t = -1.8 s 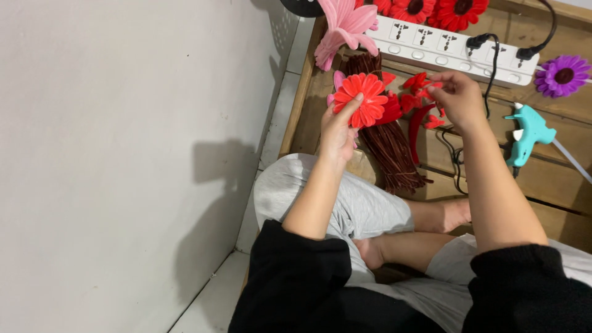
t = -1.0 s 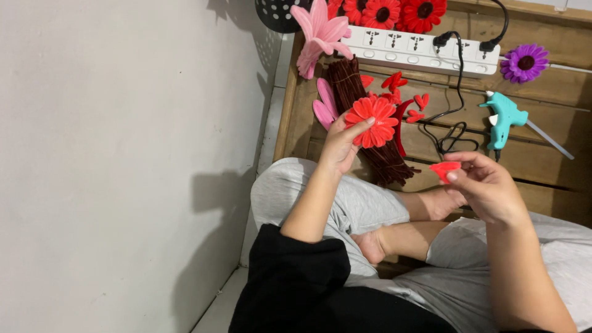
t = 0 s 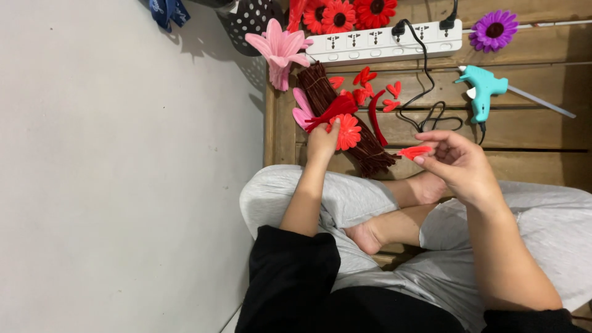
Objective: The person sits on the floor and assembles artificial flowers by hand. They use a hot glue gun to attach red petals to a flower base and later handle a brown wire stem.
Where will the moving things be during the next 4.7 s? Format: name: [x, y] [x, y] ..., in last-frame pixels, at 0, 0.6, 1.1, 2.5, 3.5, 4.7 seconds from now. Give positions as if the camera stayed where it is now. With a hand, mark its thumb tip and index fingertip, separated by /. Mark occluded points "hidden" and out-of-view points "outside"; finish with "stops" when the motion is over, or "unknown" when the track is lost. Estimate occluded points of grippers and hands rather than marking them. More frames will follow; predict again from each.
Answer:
small red heart-shaped petal piece: [416, 153] [401, 157] [392, 145] [391, 160] [394, 175] [393, 160]
left hand: [337, 119]/[334, 132] [387, 163]/[391, 152] [386, 153]/[385, 153] [389, 168]/[387, 172] [393, 181]/[387, 181] [388, 170]/[386, 169]
right hand: [417, 161]/[418, 137] [405, 163]/[405, 138] [400, 152]/[399, 147] [399, 164]/[396, 159] [390, 167]/[397, 176] [410, 148]/[394, 151]

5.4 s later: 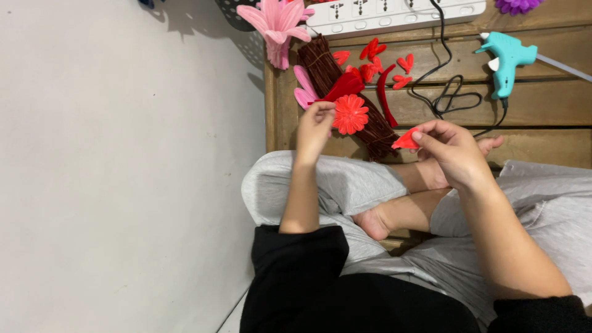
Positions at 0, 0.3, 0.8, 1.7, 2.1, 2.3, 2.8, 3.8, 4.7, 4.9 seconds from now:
red pipe-cleaner daisy with dark center: [350, 114] [349, 115] [354, 117] [384, 138] [385, 137] [387, 138] [388, 138] [387, 140] [392, 142] [392, 141]
left hand: [334, 112]/[335, 107] [352, 110]/[334, 107] [362, 111]/[352, 109] [388, 131]/[385, 119] [390, 131]/[386, 118] [392, 132]/[387, 120] [395, 137]/[388, 123] [399, 142]/[389, 116] [394, 136]/[387, 115] [394, 136]/[387, 116]
right hand: [415, 133]/[416, 134] [415, 139]/[412, 122] [415, 145]/[411, 126] [416, 136]/[427, 108] [409, 138]/[416, 124] [409, 137]/[415, 125] [407, 136]/[413, 124] [408, 137]/[408, 122] [396, 142]/[402, 125] [395, 143]/[402, 125]

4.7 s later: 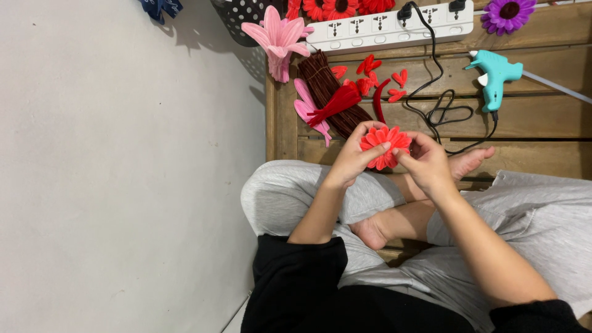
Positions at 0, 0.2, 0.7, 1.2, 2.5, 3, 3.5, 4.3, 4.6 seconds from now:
left hand: [389, 143]/[382, 124] [389, 144]/[382, 125] [394, 152]/[385, 125] [391, 153]/[382, 126] [390, 154]/[380, 120] [390, 154]/[381, 121] [390, 151]/[379, 122] [386, 146]/[371, 119] [388, 146]/[371, 120]
right hand: [391, 150]/[396, 133] [390, 150]/[397, 133] [390, 152]/[397, 134] [392, 149]/[397, 137] [394, 155]/[403, 123] [395, 153]/[407, 123] [394, 153]/[398, 138] [409, 142]/[410, 128] [398, 147]/[405, 132]

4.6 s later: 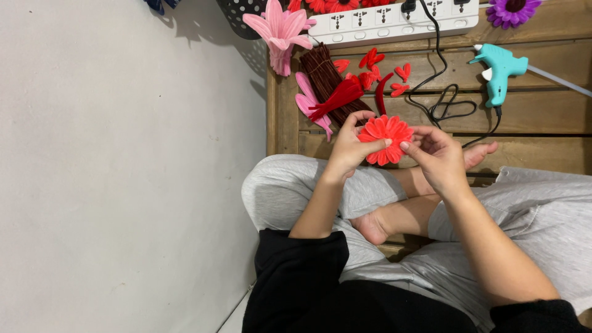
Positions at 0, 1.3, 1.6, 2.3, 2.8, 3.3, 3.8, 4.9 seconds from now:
red pipe-cleaner daisy with dark center: [386, 140] [390, 139] [383, 135] [390, 140] [400, 138] [403, 129] [397, 146] [401, 156]
left hand: [389, 142]/[373, 115] [391, 142]/[373, 115] [386, 139]/[369, 115] [394, 144]/[377, 116] [393, 140]/[391, 120] [400, 140]/[392, 104] [404, 154]/[403, 124] [409, 163]/[400, 160]
right hand: [400, 143]/[407, 127] [407, 143]/[414, 140] [421, 132]/[422, 130] [410, 135]/[416, 121] [404, 141]/[410, 126] [412, 135]/[418, 124] [420, 136]/[419, 119] [422, 144]/[422, 145]

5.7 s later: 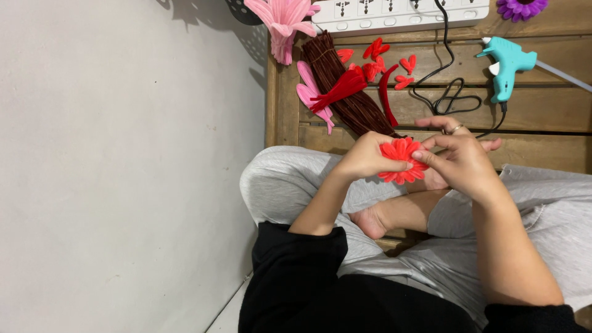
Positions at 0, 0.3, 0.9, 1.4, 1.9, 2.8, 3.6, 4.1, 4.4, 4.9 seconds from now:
red pipe-cleaner daisy with dark center: [403, 160] [401, 157] [403, 157] [402, 156] [404, 141] [419, 165] [435, 198] [425, 177] [430, 158] [318, 109]
left hand: [408, 166]/[404, 162] [408, 163]/[403, 156] [410, 164]/[404, 158] [409, 161]/[401, 156] [395, 135]/[399, 120] [350, 132]/[398, 100] [390, 136]/[456, 145] [413, 163]/[405, 112] [415, 165]/[402, 126] [320, 107]/[310, 112]
right hand: [416, 154]/[418, 153] [429, 140]/[423, 138] [427, 142]/[428, 143] [425, 151]/[429, 150] [412, 149]/[416, 129] [410, 171]/[410, 168] [398, 183]/[415, 141] [437, 150]/[431, 131] [425, 149]/[431, 130] outside

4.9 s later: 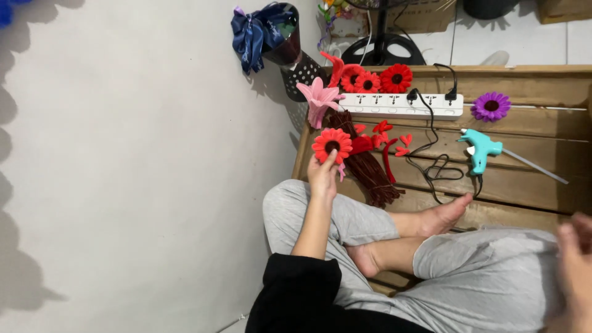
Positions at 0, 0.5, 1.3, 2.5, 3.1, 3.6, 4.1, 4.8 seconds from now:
red pipe-cleaner daisy with dark center: [332, 146] [358, 171] [405, 143] [373, 81] stops
left hand: [336, 150]/[328, 154] [360, 176]/[360, 165] [365, 163]/[360, 157] [365, 179]/[359, 184] [350, 192]/[341, 193] [348, 190]/[337, 192] [349, 194]/[338, 194] [351, 195]/[339, 199]
right hand: [566, 225]/[575, 214] [543, 237]/[563, 231] [414, 143]/[422, 143] [507, 184]/[501, 177] outside outside outside outside

